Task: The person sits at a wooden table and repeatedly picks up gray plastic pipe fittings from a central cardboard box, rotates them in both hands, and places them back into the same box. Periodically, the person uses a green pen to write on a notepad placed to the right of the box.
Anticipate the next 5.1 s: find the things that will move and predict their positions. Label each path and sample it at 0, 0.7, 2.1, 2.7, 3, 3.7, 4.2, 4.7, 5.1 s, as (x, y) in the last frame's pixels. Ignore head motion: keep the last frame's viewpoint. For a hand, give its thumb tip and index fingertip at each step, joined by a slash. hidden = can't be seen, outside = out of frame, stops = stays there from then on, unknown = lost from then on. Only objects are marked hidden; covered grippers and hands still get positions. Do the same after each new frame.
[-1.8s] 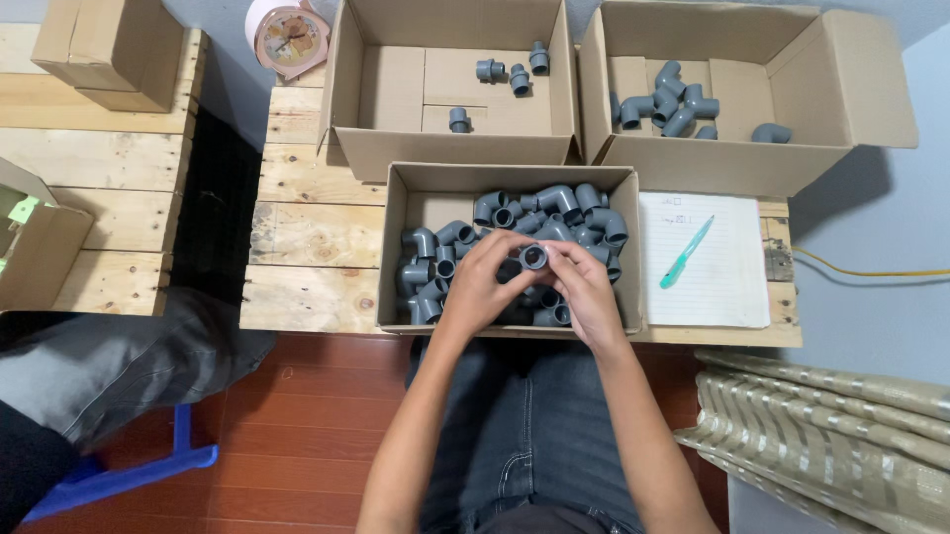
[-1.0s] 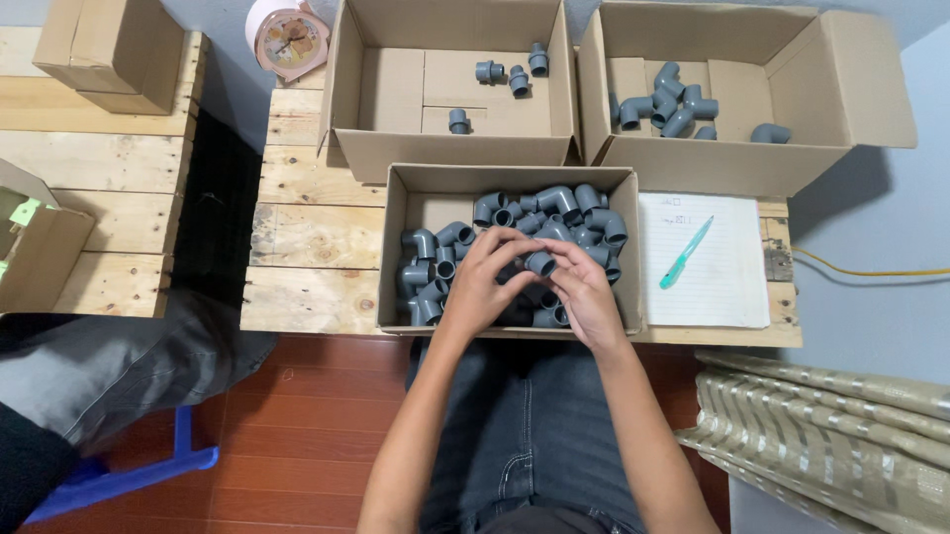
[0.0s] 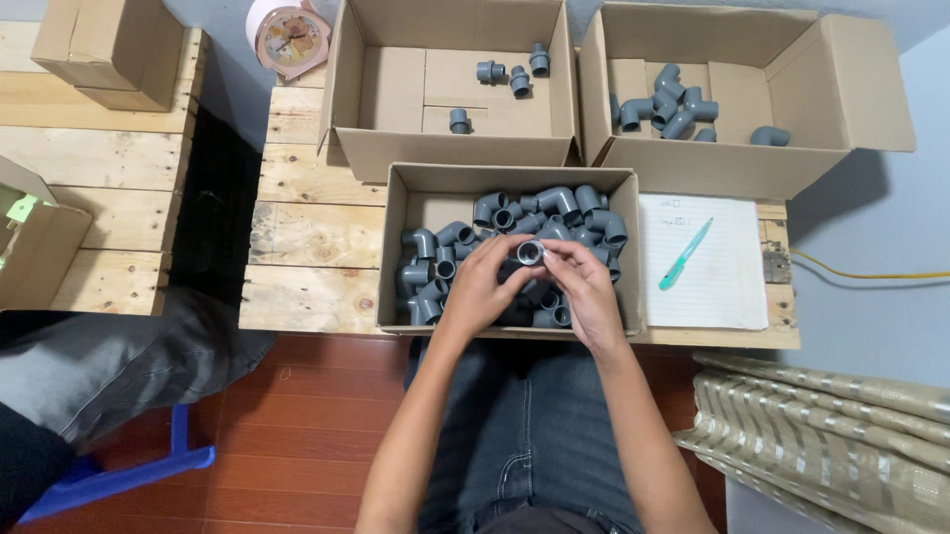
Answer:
right hand: (547, 256)/(542, 240) (552, 257)/(539, 245) (545, 261)/(542, 243) (567, 254)/(552, 257) (563, 256)/(550, 247) (556, 253)/(542, 248) (549, 260)/(536, 258) (551, 267)/(541, 247) (552, 270)/(545, 246)

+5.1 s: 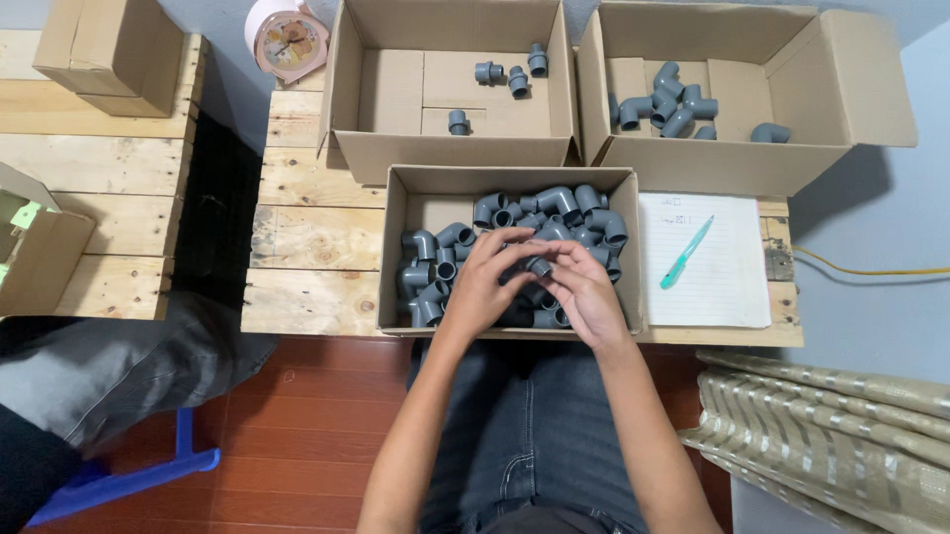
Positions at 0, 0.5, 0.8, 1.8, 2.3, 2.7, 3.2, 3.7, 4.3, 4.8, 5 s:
gray straight pipe adapter: (537, 266) (528, 263) (528, 263) (530, 246) stops
left hand: (535, 276)/(545, 249) (519, 269)/(539, 251) (518, 270)/(537, 247) (527, 261)/(530, 228) (529, 258)/(531, 229) (531, 257)/(530, 230) (527, 253)/(528, 231) stops

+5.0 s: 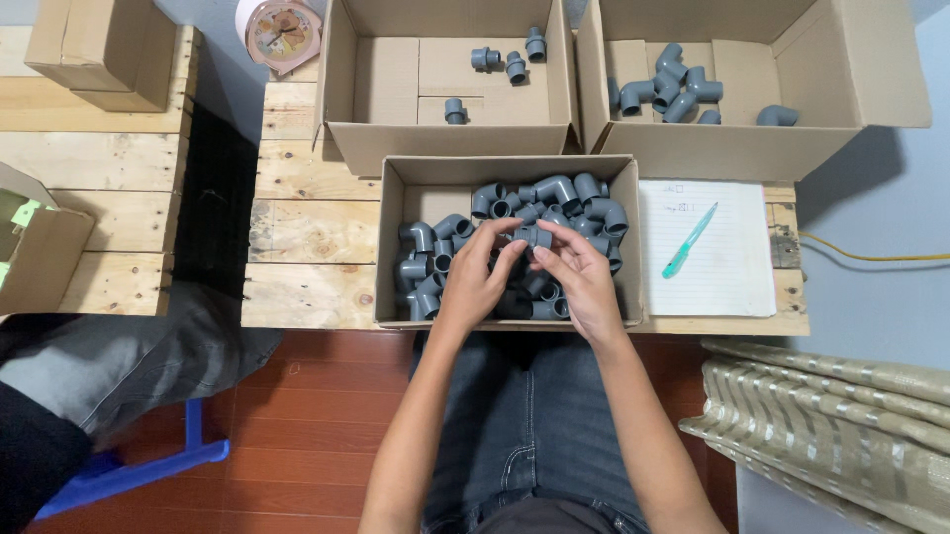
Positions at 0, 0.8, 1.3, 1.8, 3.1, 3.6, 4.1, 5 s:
gray straight pipe adapter: (533, 237) (530, 239) (530, 239) (532, 236) (522, 252) (525, 249) (523, 247) (509, 64)
left hand: (522, 241)/(521, 220) (515, 239)/(519, 225) (517, 238)/(519, 227) (527, 248)/(524, 219) (536, 270)/(532, 237) (534, 271)/(525, 239) (535, 271)/(528, 239) (514, 175)/(509, 157)
right hand: (534, 252)/(539, 219) (528, 260)/(539, 220) (531, 257)/(536, 223) (538, 251)/(538, 224) (541, 247)/(538, 231) (552, 243)/(546, 228) (560, 245)/(552, 228) (578, 246)/(574, 229)

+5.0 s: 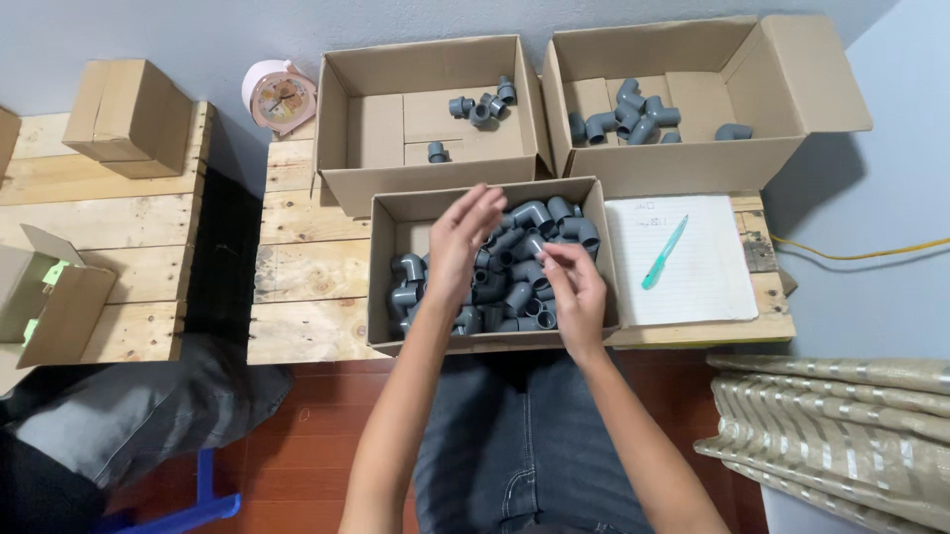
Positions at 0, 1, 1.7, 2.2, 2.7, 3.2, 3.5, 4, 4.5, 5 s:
gray straight pipe adapter: hidden (486, 257) (486, 257) (486, 257) (486, 257) (486, 257) (487, 253) (489, 254) (524, 267) (533, 265)
green pen: (665, 252) (753, 211) (711, 200) (709, 205) (676, 247) (666, 246) stops
left hand: (485, 200)/(482, 185) (658, 359)/(668, 318) (654, 346)/(674, 317) (652, 347)/(674, 318) (645, 391)/(664, 357) (493, 288)/(499, 270) (485, 266)/(489, 248) (488, 269)/(496, 244) (539, 274)/(534, 247) (537, 274)/(535, 242)
right hand: (549, 259)/(545, 244) (720, 205)/(721, 207) (674, 196)/(677, 200) (679, 202)/(680, 207) (686, 231)/(679, 216) (690, 239)/(673, 223) (689, 241)/(675, 226) (691, 238)/(691, 219) (542, 254)/(529, 250) (546, 252)/(537, 250)

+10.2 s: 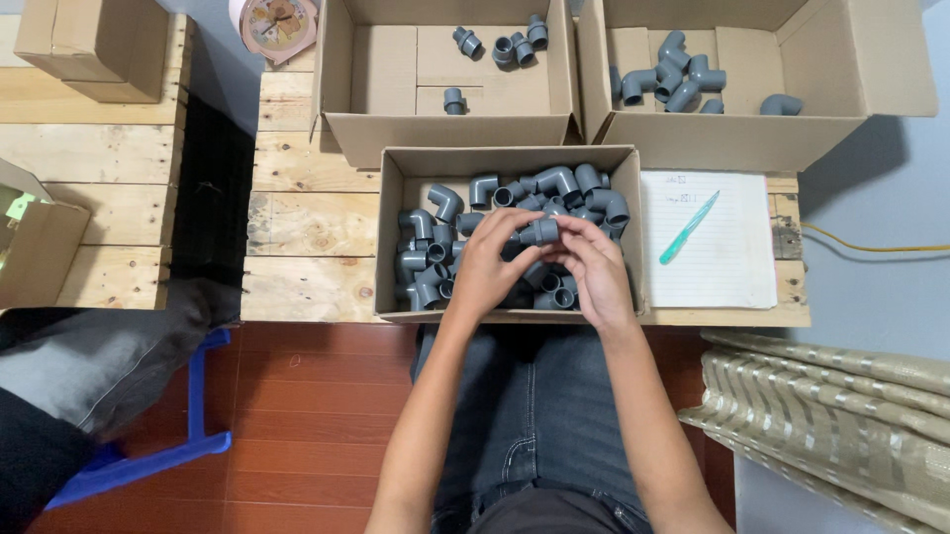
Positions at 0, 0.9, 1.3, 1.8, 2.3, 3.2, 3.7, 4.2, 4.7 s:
right hand: (566, 235)/(553, 217) (554, 236)/(551, 220) (548, 239)/(546, 225) (563, 229)/(551, 219) (564, 231)/(553, 222) (550, 241)/(555, 218) (554, 234)/(552, 219) (556, 229)/(543, 239) (555, 231)/(540, 244)

